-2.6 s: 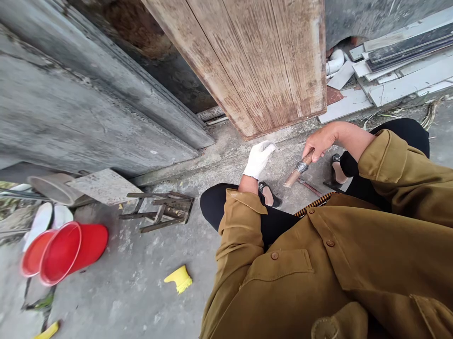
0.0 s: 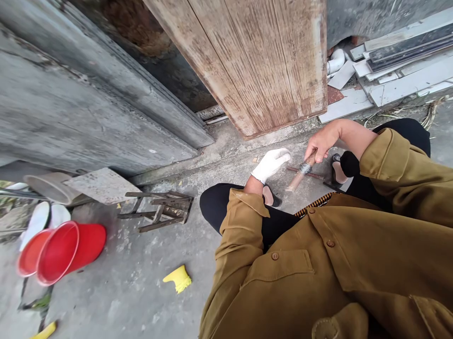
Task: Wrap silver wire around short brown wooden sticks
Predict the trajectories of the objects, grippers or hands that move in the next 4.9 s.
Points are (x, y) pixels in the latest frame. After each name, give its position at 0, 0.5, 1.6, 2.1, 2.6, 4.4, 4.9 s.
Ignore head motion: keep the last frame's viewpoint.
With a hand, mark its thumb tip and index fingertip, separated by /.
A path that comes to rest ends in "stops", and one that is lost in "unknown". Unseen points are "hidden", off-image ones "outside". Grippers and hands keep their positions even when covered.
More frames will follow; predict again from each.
brown wooden stick wrapped with silver wire: (307, 166) (299, 111) (309, 159) (298, 119) (304, 163) (305, 142) (299, 103)
thin reddish-brown stick: (306, 173) (304, 170) hidden (295, 161) hidden (295, 162) (296, 163)
right hand: (319, 165)/(315, 165) (296, 114)/(299, 117) (318, 158)/(317, 158) (301, 127)/(298, 130) (316, 164)/(309, 165) (314, 144)/(312, 142) (299, 112)/(299, 116)

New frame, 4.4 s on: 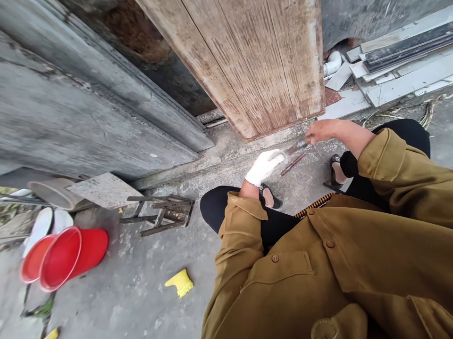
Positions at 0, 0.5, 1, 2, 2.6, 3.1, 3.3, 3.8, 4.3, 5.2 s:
brown wooden stick wrapped with silver wire: (303, 144) (295, 106) (298, 134) (307, 109) (299, 138) (305, 177) (308, 166) (284, 130) (262, 119) (271, 122)
thin reddish-brown stick: (293, 164) (294, 165) (294, 169) (293, 171) (292, 170) (291, 173) (289, 172) (286, 169) (276, 161) (270, 163)
left hand: (287, 157)/(286, 162) (291, 159)/(291, 164) (279, 158)/(282, 163) (296, 166)/(297, 170) (284, 164)/(285, 169) (289, 164)/(287, 170) unknown
right hand: (312, 145)/(311, 143) (296, 115)/(297, 118) (304, 146)/(300, 145) (309, 116)/(309, 116) (306, 147)/(294, 146) (319, 177)/(310, 177) (318, 173)/(309, 171) (288, 138)/(288, 139) (268, 127)/(262, 129) (276, 133)/(274, 134)

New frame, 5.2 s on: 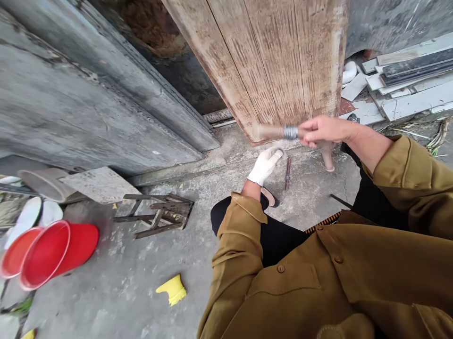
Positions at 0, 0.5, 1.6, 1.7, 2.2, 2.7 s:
brown wooden stick wrapped with silver wire: (297, 133) (309, 157) (309, 171) (303, 151) (310, 156) (304, 155)
thin reddish-brown stick: (287, 173) (290, 178) (290, 179) (291, 177) (297, 178) (289, 182)
left hand: (285, 153)/(285, 159) (295, 164)/(291, 170) (296, 164)/(293, 168) (295, 160)/(294, 166) (296, 165)/(295, 170) (291, 156)/(288, 162)
right hand: (301, 145)/(297, 145) (320, 158)/(319, 157) (320, 169)/(315, 171) (312, 154)/(307, 154) (320, 157)/(317, 155) (313, 159)/(310, 159)

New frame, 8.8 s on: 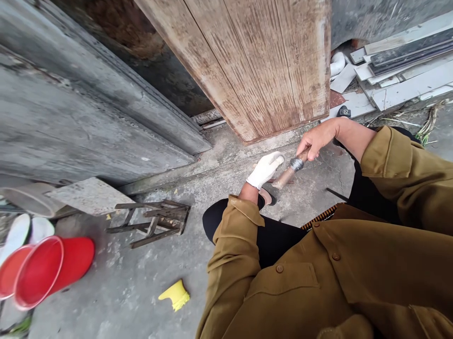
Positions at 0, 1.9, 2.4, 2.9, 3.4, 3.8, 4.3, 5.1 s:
brown wooden stick wrapped with silver wire: (299, 161) (307, 167) (297, 107) (307, 174) (297, 136) (306, 132) (305, 151) (303, 129)
left hand: (283, 157)/(284, 163) (292, 168)/(289, 171) (295, 167)/(295, 173) (272, 162)/(277, 163) (293, 173)/(293, 175) (288, 167)/(292, 170) stops
right hand: (311, 166)/(305, 165) (313, 164)/(309, 162) (295, 115)/(295, 116) (322, 174)/(306, 175) (303, 142)/(298, 137) (311, 142)/(302, 146) (315, 153)/(313, 152) unknown

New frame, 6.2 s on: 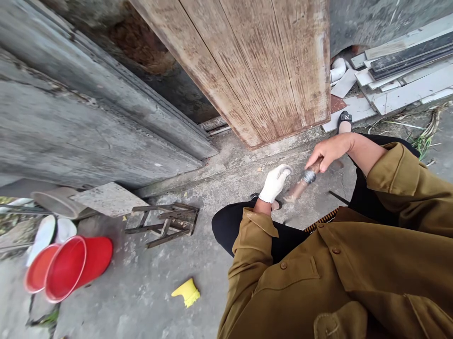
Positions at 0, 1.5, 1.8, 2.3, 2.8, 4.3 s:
brown wooden stick wrapped with silver wire: (311, 173) (303, 158) (301, 157) (310, 166) (299, 128) (309, 180)
thin reddish-brown stick: hidden (298, 180) (298, 181) (295, 188) (300, 172) (288, 183)
right hand: (322, 173)/(307, 172) (312, 161)/(309, 160) (308, 164)/(298, 163) (320, 165)/(317, 165) (302, 138)/(296, 139) (321, 179)/(314, 180)

